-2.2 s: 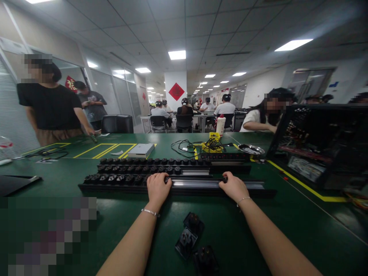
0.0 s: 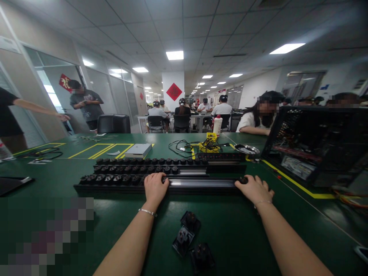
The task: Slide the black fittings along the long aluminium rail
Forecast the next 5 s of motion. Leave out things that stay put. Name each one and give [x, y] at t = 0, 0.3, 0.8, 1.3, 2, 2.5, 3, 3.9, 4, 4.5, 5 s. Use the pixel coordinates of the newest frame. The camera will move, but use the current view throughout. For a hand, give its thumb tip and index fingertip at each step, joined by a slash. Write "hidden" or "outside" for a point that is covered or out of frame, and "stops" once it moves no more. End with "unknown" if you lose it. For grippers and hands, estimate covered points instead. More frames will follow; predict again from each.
black plastic fitting: [244, 180] [251, 180] [255, 180] [257, 180] [262, 180] [266, 180] [269, 181] [291, 186] [297, 189] [298, 192] [300, 197]
right hand: [237, 180]/[245, 177] [243, 180]/[250, 176] [247, 180]/[255, 176] [248, 180]/[256, 177] [253, 180]/[262, 177] [257, 180]/[265, 177] [260, 180]/[265, 179] [282, 184]/[288, 184] [287, 186]/[296, 187] [272, 179]/[277, 172] [233, 181]/[229, 177]

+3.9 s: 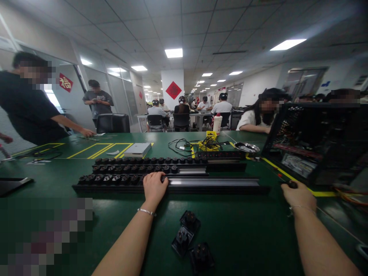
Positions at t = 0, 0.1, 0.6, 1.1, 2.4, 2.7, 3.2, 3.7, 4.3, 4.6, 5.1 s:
black plastic fitting: [292, 185] [299, 187] [300, 191] [302, 195] stops
black plastic fitting: [163, 179] [163, 179] [163, 179] [163, 179] [167, 179] [167, 179] [168, 179] [171, 179] [176, 180] [177, 179] [179, 180]
right hand: [283, 182]/[289, 182] [288, 184]/[297, 186] [273, 178]/[278, 170] [234, 180]/[229, 176] stops

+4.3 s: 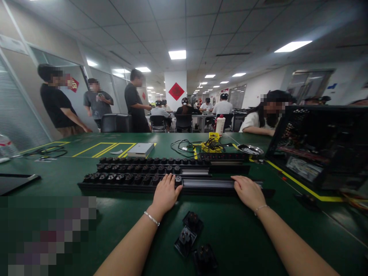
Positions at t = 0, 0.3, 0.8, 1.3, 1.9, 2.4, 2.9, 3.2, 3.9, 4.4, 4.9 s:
black plastic fitting: [178, 180] [179, 180] [181, 180] [185, 180] [188, 180] [190, 181] [191, 180] [193, 180] [197, 181] [200, 181] [202, 180]
left hand: [181, 186]/[175, 176] [180, 186]/[175, 177] [181, 187]/[178, 181] [184, 190]/[182, 185] [184, 191]/[184, 182] stops
right hand: [236, 182]/[231, 178] [236, 182]/[232, 178] [236, 182]/[231, 178] [236, 182]/[231, 178] [236, 182]/[231, 178] [214, 188]/[207, 182] [202, 195]/[194, 186] [204, 194]/[195, 185] [208, 191]/[200, 186] [210, 191]/[203, 187] [212, 190]/[205, 187]

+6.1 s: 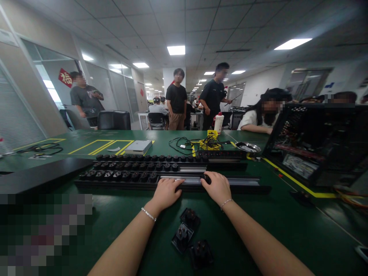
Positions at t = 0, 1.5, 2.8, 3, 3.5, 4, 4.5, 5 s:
black plastic fitting: [207, 179] [214, 178] [218, 176] [220, 177] [222, 177] [227, 177] [230, 176] [234, 177]
right hand: [203, 179]/[204, 175] [211, 180]/[212, 177] [215, 178]/[216, 174] [217, 178]/[219, 174] [218, 178]/[221, 175] [222, 179]/[226, 175] [226, 179]/[229, 174] [230, 178]/[233, 173]

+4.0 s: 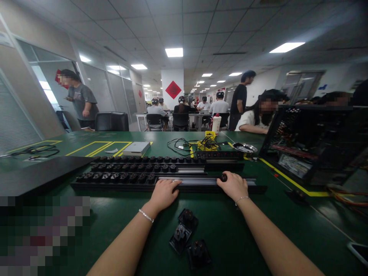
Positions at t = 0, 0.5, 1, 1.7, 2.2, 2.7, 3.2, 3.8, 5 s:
black plastic fitting: [224, 177] [227, 176] [231, 177] [234, 178] [237, 177] [239, 177] [240, 178] [243, 178] [252, 178]
right hand: [219, 179]/[223, 175] [223, 179]/[226, 174] [227, 178]/[230, 174] [230, 178]/[234, 174] [231, 178]/[239, 173] [232, 178]/[240, 173] [234, 178]/[241, 175] [237, 178]/[245, 174] [245, 177]/[255, 174]

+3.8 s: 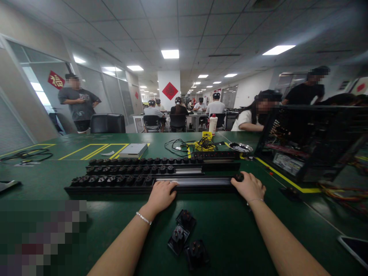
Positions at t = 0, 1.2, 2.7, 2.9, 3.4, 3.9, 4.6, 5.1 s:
black plastic fitting: [239, 177] [248, 177] [254, 177] [255, 177] [257, 177] [258, 178] [265, 179] [273, 182]
right hand: [234, 177]/[241, 173] [241, 177]/[251, 173] [248, 176]/[255, 173] [249, 177]/[256, 173] [250, 176]/[258, 174] [251, 176]/[259, 174] [257, 178]/[262, 177] [267, 181]/[272, 180]

